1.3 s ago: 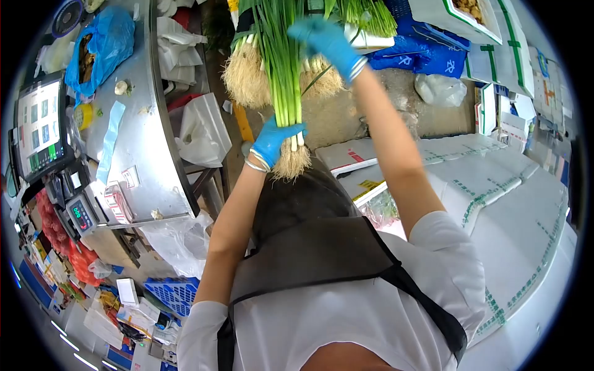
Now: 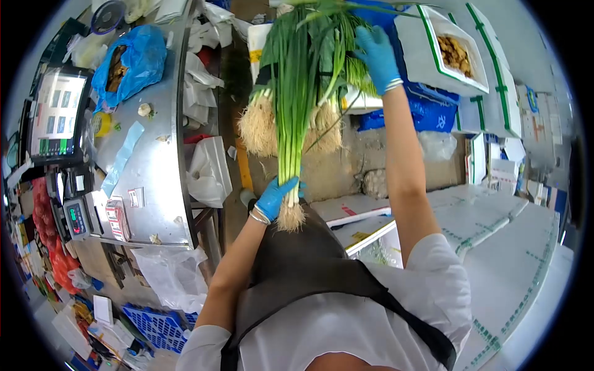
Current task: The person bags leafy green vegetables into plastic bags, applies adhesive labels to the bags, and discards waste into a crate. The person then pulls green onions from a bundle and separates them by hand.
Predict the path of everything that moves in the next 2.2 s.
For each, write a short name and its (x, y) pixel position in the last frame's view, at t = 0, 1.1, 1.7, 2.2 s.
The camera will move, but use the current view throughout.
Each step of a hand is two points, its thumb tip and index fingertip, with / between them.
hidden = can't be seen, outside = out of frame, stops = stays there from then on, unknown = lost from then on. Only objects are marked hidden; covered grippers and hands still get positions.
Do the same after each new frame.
bunch of green onions: (292, 121) (281, 149) (285, 154) (286, 157)
single green onion: (348, 7) (311, 138) (309, 146) (306, 150)
left hand: (297, 182)/(300, 177) (290, 197)/(293, 183) (300, 206)/(300, 193) (301, 203)/(297, 192)
right hand: (360, 29)/(364, 26) (304, 162)/(305, 169) (289, 164)/(299, 169) (296, 165)/(302, 171)

